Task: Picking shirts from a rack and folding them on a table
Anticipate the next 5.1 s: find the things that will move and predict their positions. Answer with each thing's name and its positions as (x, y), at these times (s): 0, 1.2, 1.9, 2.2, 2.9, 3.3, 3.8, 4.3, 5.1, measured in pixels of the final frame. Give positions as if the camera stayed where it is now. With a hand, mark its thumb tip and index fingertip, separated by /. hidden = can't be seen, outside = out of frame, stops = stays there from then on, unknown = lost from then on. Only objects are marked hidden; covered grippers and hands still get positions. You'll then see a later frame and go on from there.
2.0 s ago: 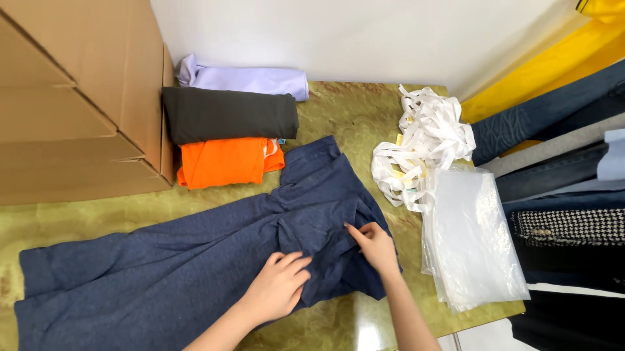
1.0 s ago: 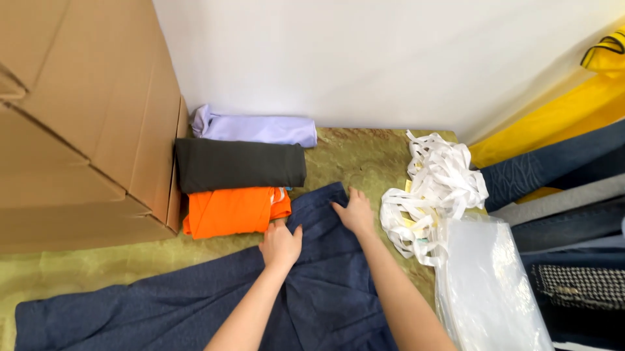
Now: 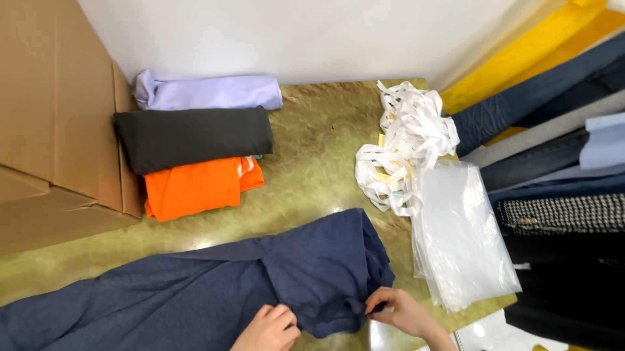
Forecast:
navy blue garment: (225, 292) (304, 283) (227, 324) (220, 328) (237, 288) (235, 290) (228, 294) (228, 286) (215, 296)
small white paper tag: (342, 295) (342, 295) (342, 295) (342, 295) (332, 252) (332, 251) (330, 250) (333, 249) (385, 141)
left hand: (294, 337)/(292, 338) (363, 217)/(372, 215) (249, 267)/(262, 264) (269, 272)/(280, 256) (307, 271)/(310, 243) stops
right hand: (369, 316)/(367, 315) (382, 275)/(388, 274) outside (332, 298)/(334, 296) (324, 255)/(332, 240) (323, 258)/(328, 250) (323, 256)/(330, 245) (322, 248)/(334, 253) (393, 151)/(394, 149)

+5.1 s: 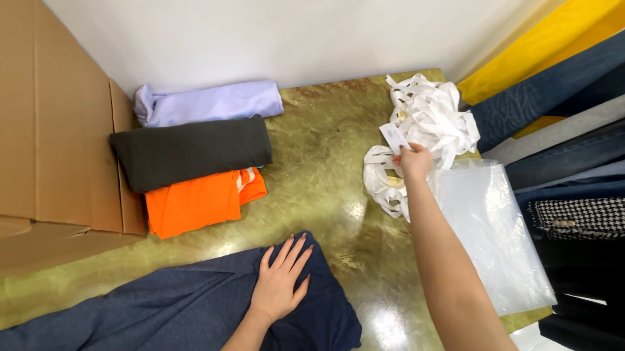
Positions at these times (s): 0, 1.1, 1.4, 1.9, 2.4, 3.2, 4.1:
navy blue garment: (215, 307) (230, 327) (234, 322) (245, 329) (236, 338) (286, 308) (304, 300)
left hand: (308, 277)/(312, 249) (289, 276)/(330, 253) (299, 261)/(320, 256) (326, 244)/(329, 243) (270, 272)/(288, 254) (314, 227)/(317, 223) (299, 258)/(315, 215)
right hand: (403, 147)/(405, 145) (328, 314)/(344, 297) (323, 313)/(339, 305) (364, 303)/(373, 298) (311, 322)/(326, 313) (349, 268)/(363, 247) (337, 269)/(346, 237)

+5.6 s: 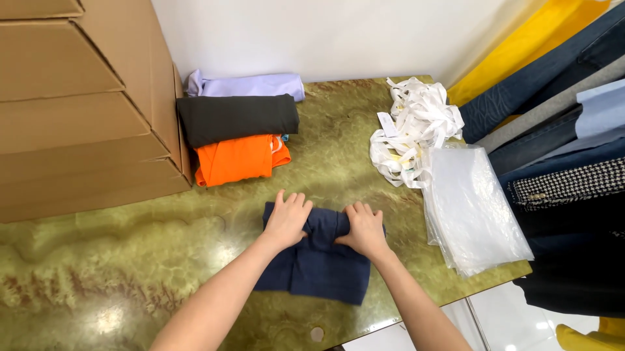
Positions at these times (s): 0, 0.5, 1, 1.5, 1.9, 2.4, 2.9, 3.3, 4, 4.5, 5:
navy blue garment: (319, 252) (317, 248) (321, 252) (320, 257) (306, 233) (267, 142) (244, 143) (245, 147) stops
left hand: (302, 235)/(307, 207) (303, 274)/(299, 251) (295, 239)/(271, 217) (293, 248)/(267, 225) (272, 221)/(250, 202) (224, 127)/(188, 109) (233, 136)/(211, 115) (237, 143)/(219, 121) (242, 148)/(224, 120) (272, 177)/(261, 147) (287, 219)/(275, 184)
right hand: (338, 245)/(346, 217) (325, 274)/(338, 258) (349, 243)/(373, 231) (344, 256)/(355, 242) (329, 229)/(339, 215) (284, 133)/(301, 112) (268, 128)/(287, 100) (252, 131)/(256, 109) (272, 137)/(281, 111) (297, 171)/(307, 148) (308, 217)/(317, 191)

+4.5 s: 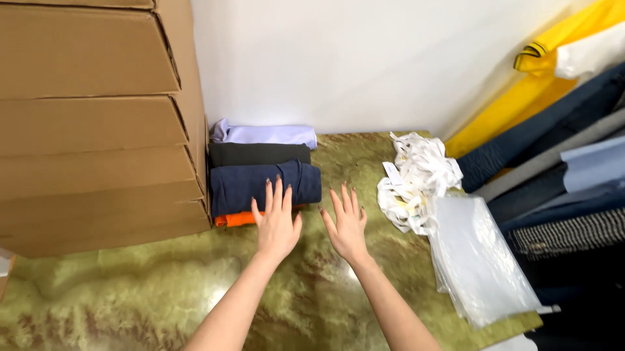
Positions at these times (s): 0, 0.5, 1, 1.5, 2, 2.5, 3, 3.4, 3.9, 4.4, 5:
left hand: (298, 215)/(289, 188) (311, 256)/(301, 222) (340, 335)/(324, 296) outside/(429, 342) outside outside outside outside outside outside outside
right hand: (322, 211)/(330, 190) (334, 254)/(341, 230) (367, 343)/(367, 307) outside outside outside outside outside outside outside outside

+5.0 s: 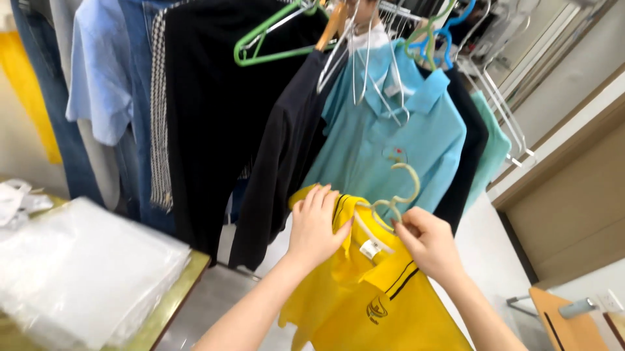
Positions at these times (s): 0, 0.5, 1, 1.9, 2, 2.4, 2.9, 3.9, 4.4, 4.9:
yellow polo shirt: (366, 297) (327, 350) (305, 333) (306, 319) (305, 317) (298, 311) (271, 289) (311, 215) (319, 201) (314, 201)
pale green plastic hanger: (387, 214) (361, 282) (348, 287) (361, 276) (362, 274) (358, 269) (390, 225) (412, 67) (417, 39) (415, 30)
left hand: (351, 220)/(336, 193) (306, 267)/(305, 269) (275, 239)/(277, 237) (252, 211)/(254, 218) (254, 211)/(253, 218) (250, 213)/(254, 223) (277, 239)/(281, 244) (302, 192)/(303, 195) (305, 183)/(308, 186) (297, 182)/(302, 185)
right hand: (398, 225)/(400, 230) (372, 289)/(387, 302) (361, 302)/(363, 308) (375, 292)/(371, 290) (378, 290)/(369, 290) (377, 279)/(366, 276) (406, 238)/(408, 253) (413, 48)/(411, 68) (426, 9)/(422, 28) outside/(421, 16)

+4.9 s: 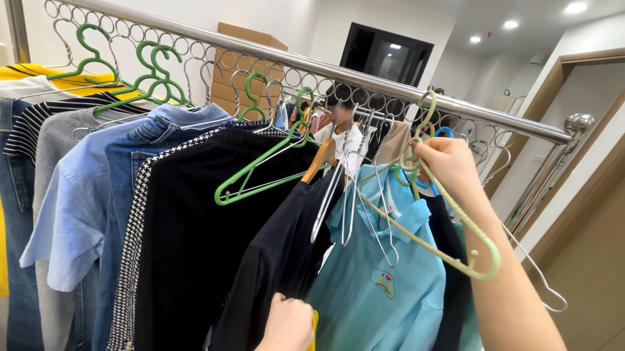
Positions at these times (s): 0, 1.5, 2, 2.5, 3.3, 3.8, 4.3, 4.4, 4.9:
yellow polo shirt: (313, 331) outside outside outside hidden hidden hidden hidden hidden
pale green plastic hanger: (408, 168) (380, 198) (380, 198) hidden hidden hidden hidden hidden hidden
left hand: (295, 325)/(300, 330) outside outside unknown
right hand: (417, 147)/(418, 168) (428, 325)/(425, 336) outside outside unknown

